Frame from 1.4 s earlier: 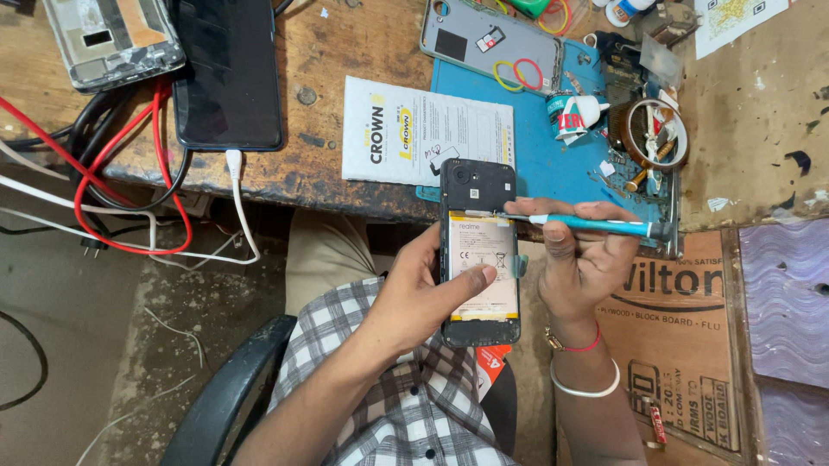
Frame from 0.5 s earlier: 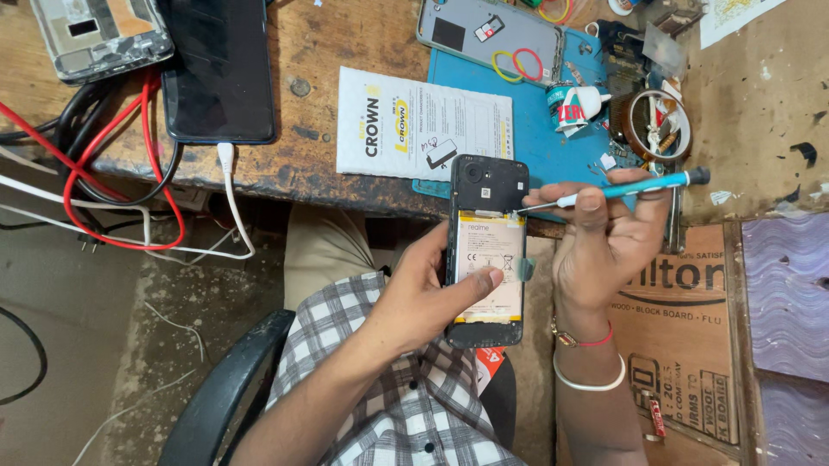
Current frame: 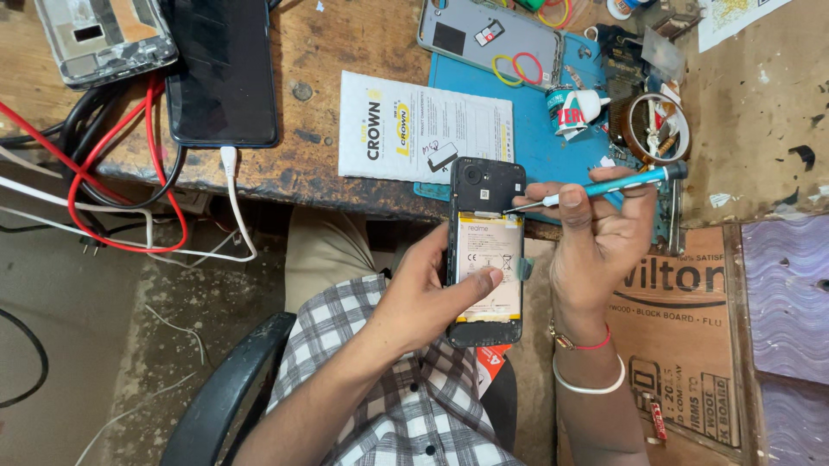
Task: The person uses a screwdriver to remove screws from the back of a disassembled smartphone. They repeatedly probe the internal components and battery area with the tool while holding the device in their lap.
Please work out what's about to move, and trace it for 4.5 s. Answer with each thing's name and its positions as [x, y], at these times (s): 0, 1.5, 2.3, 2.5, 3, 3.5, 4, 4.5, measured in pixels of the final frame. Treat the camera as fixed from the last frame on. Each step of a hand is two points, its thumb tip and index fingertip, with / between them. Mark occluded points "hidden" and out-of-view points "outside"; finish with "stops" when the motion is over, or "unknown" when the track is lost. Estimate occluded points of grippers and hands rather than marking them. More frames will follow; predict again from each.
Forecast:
black smartphone with exposed battery: [487, 251] [481, 242] [481, 235] [484, 242] stops
teal precision screwdriver: [598, 189] [570, 184] [569, 155] [574, 167] [572, 162] [573, 166] [574, 162] [565, 166]
left hand: [496, 276]/[496, 234] [491, 263]/[489, 226] stops
right hand: [574, 186]/[598, 175] [528, 186]/[594, 170] [531, 172]/[625, 107] [528, 183]/[621, 117] [533, 189]/[631, 119] [530, 192]/[622, 117] [533, 189]/[628, 116] [531, 188]/[629, 117]

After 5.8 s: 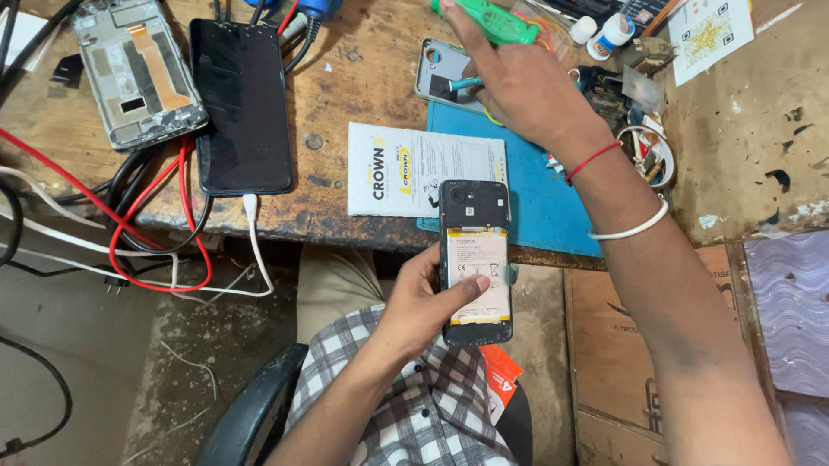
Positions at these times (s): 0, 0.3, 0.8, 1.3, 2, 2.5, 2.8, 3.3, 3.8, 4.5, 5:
black smartphone with exposed battery: [475, 263] [474, 261] [473, 256] [466, 248] [441, 235] [439, 229] [440, 227] [437, 222] [434, 216] [376, 168] [379, 166]
teal precision screwdriver: [471, 83] [475, 77] [548, 225] [566, 266] [536, 343] [546, 340] [534, 351] [528, 342] [546, 318] [558, 184] [536, 188]
left hand: [483, 282]/[486, 256] [482, 281]/[484, 255] [480, 276]/[482, 253] [474, 266]/[473, 233] [461, 251]/[448, 218] [459, 247]/[445, 215] [460, 243]/[447, 212] [457, 236]/[443, 207] [455, 228]/[440, 201] [423, 196]/[370, 164] [428, 197]/[375, 161]
right hand: [481, 85]/[456, 3] [482, 84]/[472, 12] [524, 208]/[564, 145] [531, 258]/[578, 210] [509, 308]/[553, 278] [509, 301]/[562, 270] [507, 306]/[525, 296] [511, 330]/[484, 324] [510, 283]/[581, 239] [560, 195]/[655, 187] [530, 198]/[606, 179]

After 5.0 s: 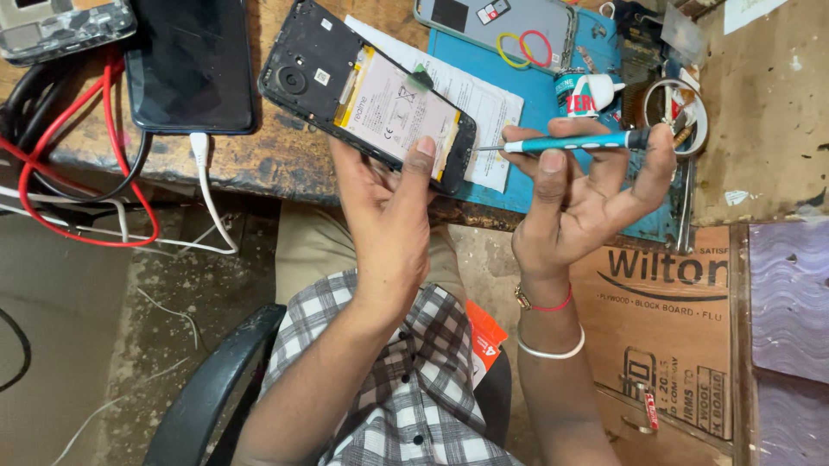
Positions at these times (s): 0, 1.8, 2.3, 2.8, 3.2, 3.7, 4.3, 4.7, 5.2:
black smartphone with exposed battery: [369, 97] hidden hidden [406, 148] [398, 99] [371, 125] [398, 137] stops
teal precision screwdriver: [567, 142] [655, 136] [659, 133] [580, 134] [592, 125] [679, 78] outside outside outside
right hand: [558, 154]/[662, 137] [601, 167]/[690, 124] [601, 164]/[701, 122] [524, 174]/[626, 114] [533, 152]/[670, 87] [647, 101]/[752, 49] outside outside outside

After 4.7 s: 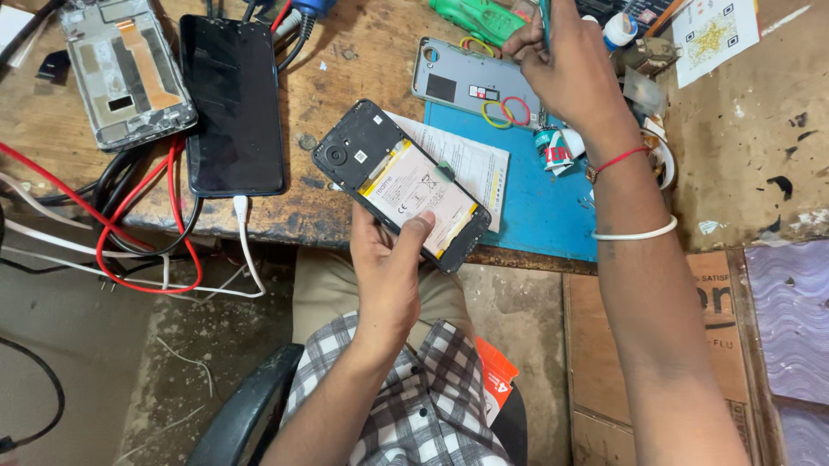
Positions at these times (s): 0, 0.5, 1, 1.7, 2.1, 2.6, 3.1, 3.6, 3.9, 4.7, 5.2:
black smartphone with exposed battery: [402, 185] [402, 185] [402, 184] [401, 187] [421, 202] [450, 245] [462, 271] stops
teal precision screwdriver: [545, 23] [534, 36] [524, 54] [505, 35] [484, 35] [476, 9] [529, 164] [530, 167] [567, 153] [533, 151] [515, 143]
white CROWN packet: [434, 168] [434, 168] [434, 168] [434, 168] [428, 164] [415, 163] stops
left hand: [425, 216]/[400, 177] [425, 216]/[398, 177] [425, 216]/[398, 175] [424, 219]/[398, 179] [429, 234]/[417, 186] [446, 280]/[447, 223] [459, 290]/[466, 245] [462, 286]/[464, 247] [459, 285]/[465, 250] stops
right hand: [526, 43]/outside [509, 69]/[532, 43] [511, 89]/[526, 57] [488, 59]/[506, 23] [484, 58]/[501, 30] [488, 53]/[491, 5] [475, 191]/[515, 167] [479, 187]/[512, 179] [527, 161]/[551, 145] [508, 168]/[602, 128] [498, 177]/[568, 127]

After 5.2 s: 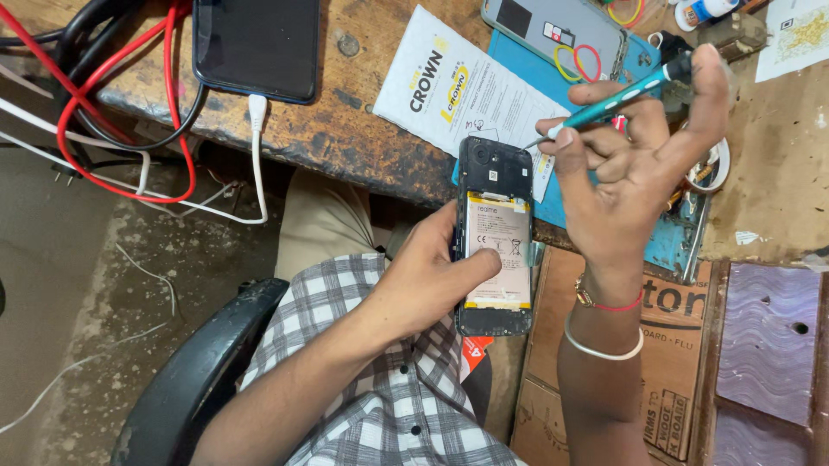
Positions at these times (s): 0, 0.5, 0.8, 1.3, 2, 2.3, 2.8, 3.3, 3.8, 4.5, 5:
black smartphone with exposed battery: [495, 237] [493, 237] [492, 238] [493, 245] [497, 244] [492, 246] [494, 245] [493, 247] [468, 258] [452, 246] [447, 245]
teal precision screwdriver: [609, 105] [608, 106] [598, 108] [600, 104] [607, 102] [767, 36] [645, 30] [630, 110] [609, 54] [564, 65] [610, 77]
grey phone back cover: [553, 31] [553, 31] [553, 31] [553, 31] [553, 31] [553, 31] [559, 23] [559, 61] [546, 62] [537, 64] [537, 64]
yellow rubber band: [569, 63] [569, 63] [569, 63] [569, 63] [569, 63] [569, 63] [569, 63] [569, 63] [569, 63] [569, 63] [553, 84]
left hand: [493, 257]/[504, 222] [493, 257]/[505, 221] [491, 256]/[505, 218] [490, 258]/[501, 218] [492, 259]/[505, 221] [489, 260]/[504, 223] [490, 260]/[502, 223] [489, 265]/[502, 224] [462, 278]/[476, 232] [446, 267]/[458, 221] [442, 268]/[453, 219]
right hand: [567, 142]/[692, 100] [566, 139]/[693, 98] [560, 142]/[686, 83] [571, 132]/[680, 57] [558, 124]/[702, 48] [722, 54]/outside [620, 39]/[637, 16] [601, 113]/[618, 118] [580, 55]/[591, 43] [542, 80]/[537, 27] [568, 93]/[594, 75]

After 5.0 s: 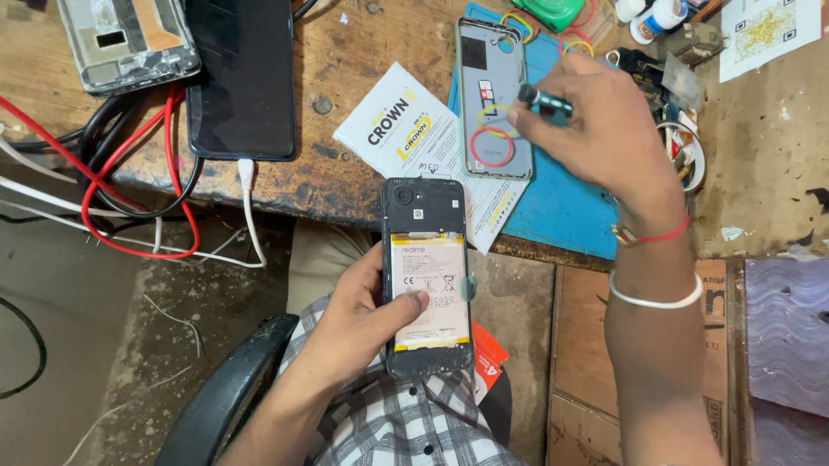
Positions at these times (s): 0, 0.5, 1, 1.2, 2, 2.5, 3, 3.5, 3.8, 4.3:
black smartphone with exposed battery: [427, 276] [429, 276] [428, 277] [428, 277] [442, 250] [475, 244] [495, 242] [487, 240] [481, 223] [433, 170]
teal precision screwdriver: [552, 104] [547, 126] [539, 85] [514, 93] [613, 279] [591, 345] [591, 350] [583, 354] [614, 315] [696, 266]
yellow rubber band: [496, 122] [515, 123] [509, 129] stops
left hand: [424, 298]/[430, 250] [426, 297]/[431, 249] [425, 297]/[431, 251] [426, 299]/[431, 253] [446, 286]/[442, 224] [486, 282]/[475, 216] [512, 282]/[500, 220] [505, 272]/[495, 215] [494, 256]/[482, 198] [462, 211]/[428, 162]
right hand: [517, 122]/[539, 103] [535, 142]/[523, 120] [513, 98]/[522, 83] [512, 107]/[505, 87] [546, 246]/[569, 241] [541, 312]/[557, 302] [551, 320]/[562, 303] [557, 323]/[549, 301] [580, 315]/[587, 272] [689, 286]/outside

